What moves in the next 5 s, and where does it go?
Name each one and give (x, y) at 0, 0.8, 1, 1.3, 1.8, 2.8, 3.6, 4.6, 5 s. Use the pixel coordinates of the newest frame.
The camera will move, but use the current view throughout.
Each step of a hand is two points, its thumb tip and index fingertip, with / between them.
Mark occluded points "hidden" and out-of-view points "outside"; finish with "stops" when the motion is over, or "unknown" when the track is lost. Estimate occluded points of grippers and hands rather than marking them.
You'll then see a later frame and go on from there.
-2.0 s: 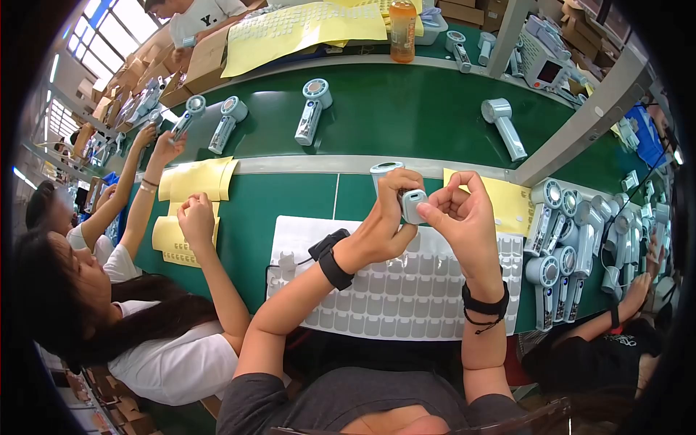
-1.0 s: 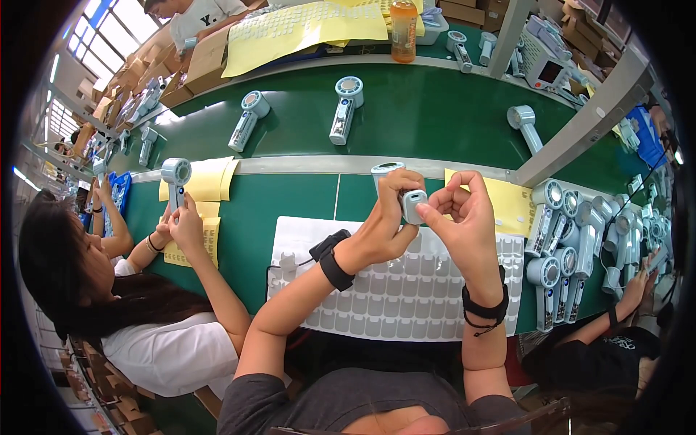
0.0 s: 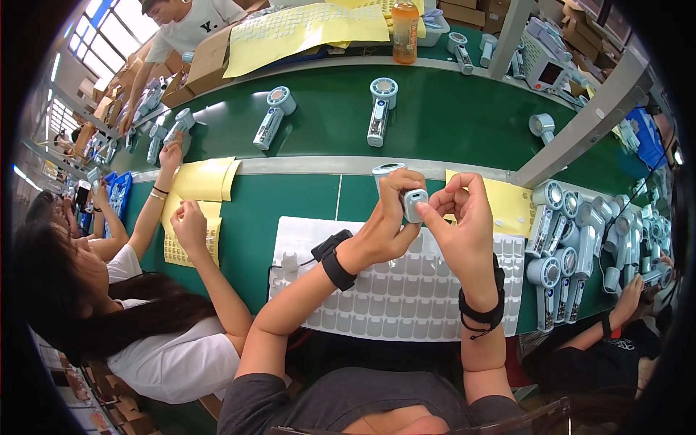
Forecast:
light blue handheld fan: (400, 190) (404, 189) (386, 146) (362, 106) (407, 107) (534, 129) stops
light blue handheld fan: (381, 110) (381, 110) (381, 110) (381, 110) (409, 109) (377, 186) (411, 209) (416, 211) (418, 211)
gray sticker: hidden hidden hidden hidden hidden (409, 250) (415, 224) stops
left hand: (413, 217)/(415, 185) (427, 223)/(420, 190) (411, 187)/(414, 168) (404, 143)/(389, 124) (411, 104)/(393, 98) (369, 191)/(381, 154) (398, 234)/(424, 196) unknown
right hand: (418, 205)/(445, 189) (428, 201)/(443, 186) (456, 165)/(458, 163) (433, 198)/(436, 194) (357, 280)/(352, 271) (408, 251)/(412, 249) (428, 223)/(452, 195) (427, 224)/(454, 203) (427, 223)/(453, 202)

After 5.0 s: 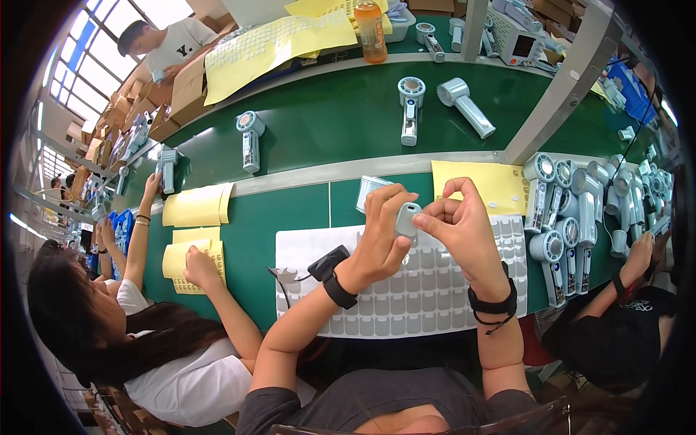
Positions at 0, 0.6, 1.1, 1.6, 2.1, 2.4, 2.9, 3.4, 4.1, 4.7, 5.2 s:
light blue handheld fan: (394, 209) (393, 210) (393, 197) (352, 116) (352, 132) stops
light blue handheld fan: (410, 109) (410, 109) (410, 109) (461, 101) (336, 165) (324, 173) (330, 189) (354, 205) (359, 204) (363, 202) (363, 199)
gray sticker: hidden hidden hidden hidden hidden hidden (348, 255) (384, 216) (386, 215) (389, 215) (382, 212)
left hand: (410, 239)/(412, 193) (409, 232)/(414, 198) (412, 225)/(416, 199) (386, 148)/(388, 129) (369, 171)/(344, 136) (350, 170)/(334, 147) (334, 182)/(352, 162) (353, 215)/(385, 189) (364, 214)/(391, 193) (375, 213)/(393, 194) (392, 223)/(391, 194)
right hand: (416, 217)/(440, 192) (416, 218)/(446, 196) (426, 196)/(430, 189) (447, 125)/(452, 108) (385, 225)/(384, 216) (366, 263)/(359, 253) (353, 258)/(351, 254) (395, 209)/(414, 185) (395, 209)/(424, 186) (396, 209)/(426, 188) (389, 212)/(423, 193)

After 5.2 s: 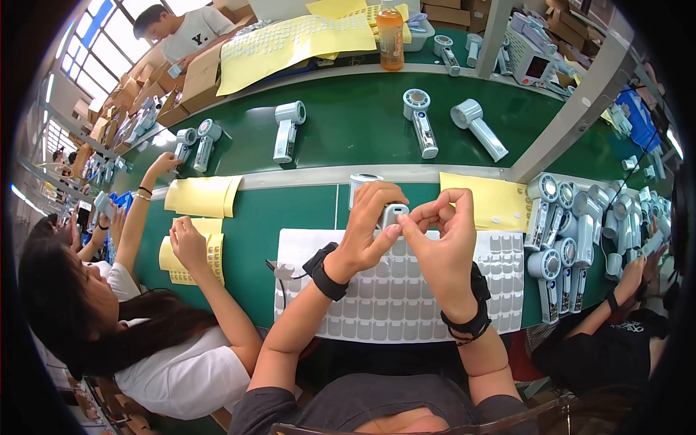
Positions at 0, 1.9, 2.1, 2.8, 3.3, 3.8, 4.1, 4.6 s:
light blue handheld fan: (380, 203) (531, 124) stops
light blue handheld fan: (420, 122) (353, 182) (354, 183) (398, 217) (397, 217) (398, 216) (399, 215) (387, 166)
gray sticker: hidden hidden (367, 246) (407, 227) (409, 228) (408, 228) (409, 226) hidden
left hand: (401, 230)/(401, 202) (329, 149)/(340, 144) (340, 162)/(354, 154) (387, 236)/(411, 207) (399, 234)/(413, 207) (410, 230)/(413, 209) (411, 229)/(413, 210) (419, 194)/(417, 181)
right hand: (399, 219)/(434, 203) (377, 247)/(378, 238) (376, 245)/(378, 238) (419, 221)/(441, 195) (419, 221)/(443, 200) (416, 222)/(445, 202) (413, 223)/(444, 205) (445, 199)/(455, 198)

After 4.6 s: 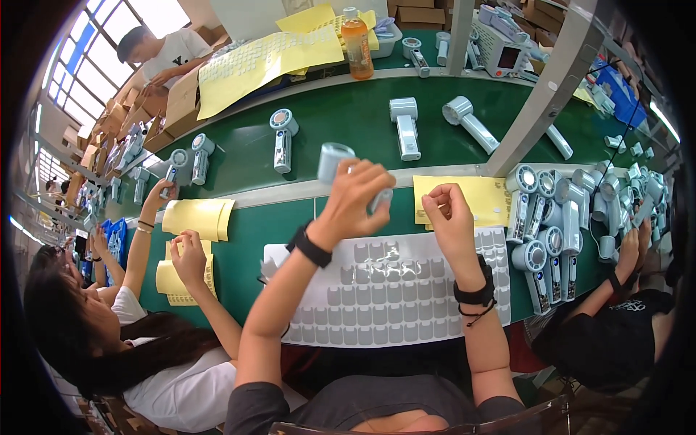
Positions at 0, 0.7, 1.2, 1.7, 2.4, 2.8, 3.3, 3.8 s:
light blue handheld fan: (352, 176) (504, 118) stops
light blue handheld fan: (405, 127) (405, 127) (429, 110) (353, 162) (392, 224) (390, 222) (390, 222) (375, 165)
gray sticker: hidden hidden (361, 257) (349, 270) (407, 233) (405, 232) (403, 233) hidden
left hand: (390, 199)/(387, 187) (418, 157)/(436, 140) (425, 126)/(434, 112) (349, 147)/(340, 125) (412, 242)/(411, 209) (409, 240)/(409, 209) (412, 242)/(410, 208) (401, 195)/(403, 181)
right hand: (417, 202)/(428, 199) (382, 248)/(378, 242) (367, 257)/(367, 250) (362, 260)/(365, 255) (413, 227)/(440, 205) (412, 227)/(438, 208) (408, 228)/(435, 213) (427, 209)/(437, 197)

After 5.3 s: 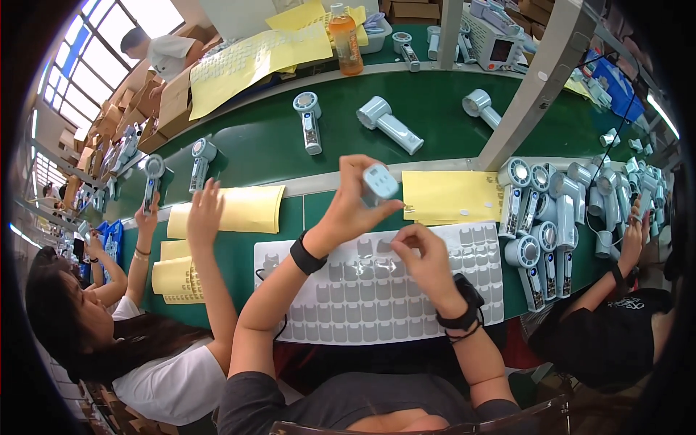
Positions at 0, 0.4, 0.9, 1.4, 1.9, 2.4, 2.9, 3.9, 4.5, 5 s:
light blue handheld fan: (378, 185) (389, 220) (387, 219) (388, 219) (390, 220) (388, 222) (337, 114) (492, 106) stops
light blue handheld fan: (309, 121) (309, 121) (309, 121) (309, 121) (309, 121) (309, 121) (309, 121) (414, 96) (338, 190) (370, 228)
gray sticker: (385, 247) (415, 231) (403, 232) (404, 233) (405, 233) (402, 238) hidden hidden hidden hidden
gray sticker: hidden hidden hidden hidden hidden hidden hidden hidden (364, 250) (402, 241)
left hand: (393, 199)/(376, 164) (397, 242)/(404, 206) (402, 243)/(406, 207) (404, 247)/(407, 208) (407, 250)/(409, 210) (412, 251)/(411, 220) (372, 145)/(371, 140) (411, 104)/(414, 85) (306, 154)/(342, 153) (375, 204)/(394, 220)
right hand: (394, 246)/(398, 241) (419, 227)/(433, 212) (409, 230)/(436, 204) (410, 228)/(438, 203) (409, 228)/(437, 205) (422, 223)/(439, 201) (393, 241)/(394, 232) (369, 250)/(371, 240) (370, 247)/(374, 241) (410, 233)/(422, 208)

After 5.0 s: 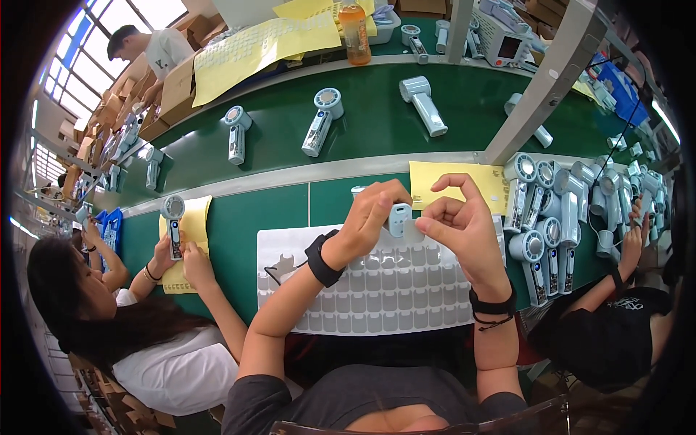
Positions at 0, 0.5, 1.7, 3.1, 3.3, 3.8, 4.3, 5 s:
light blue handheld fan: (389, 213) (391, 213) (388, 214) (364, 111) stops
light blue handheld fan: (322, 121) (322, 121) (322, 121) (322, 121) (442, 107) (392, 107) (413, 212) (415, 212)
gray sticker: hidden hidden hidden hidden (375, 257) (377, 263) (430, 229) (423, 225)
left hand: (387, 192)/(404, 209) (392, 198)/(406, 215) (419, 239)/(408, 223) (436, 128)/(458, 119) (445, 129)/(460, 123) (354, 67)/(378, 69) (412, 183)/(422, 211) (416, 191)/(427, 212)
right hand: (421, 222)/(434, 198) (409, 224)/(433, 196) (416, 222)/(440, 201) (388, 258)/(382, 250) (382, 261)/(381, 255) (382, 259)/(385, 254) (437, 223)/(459, 202) (430, 221)/(461, 203)

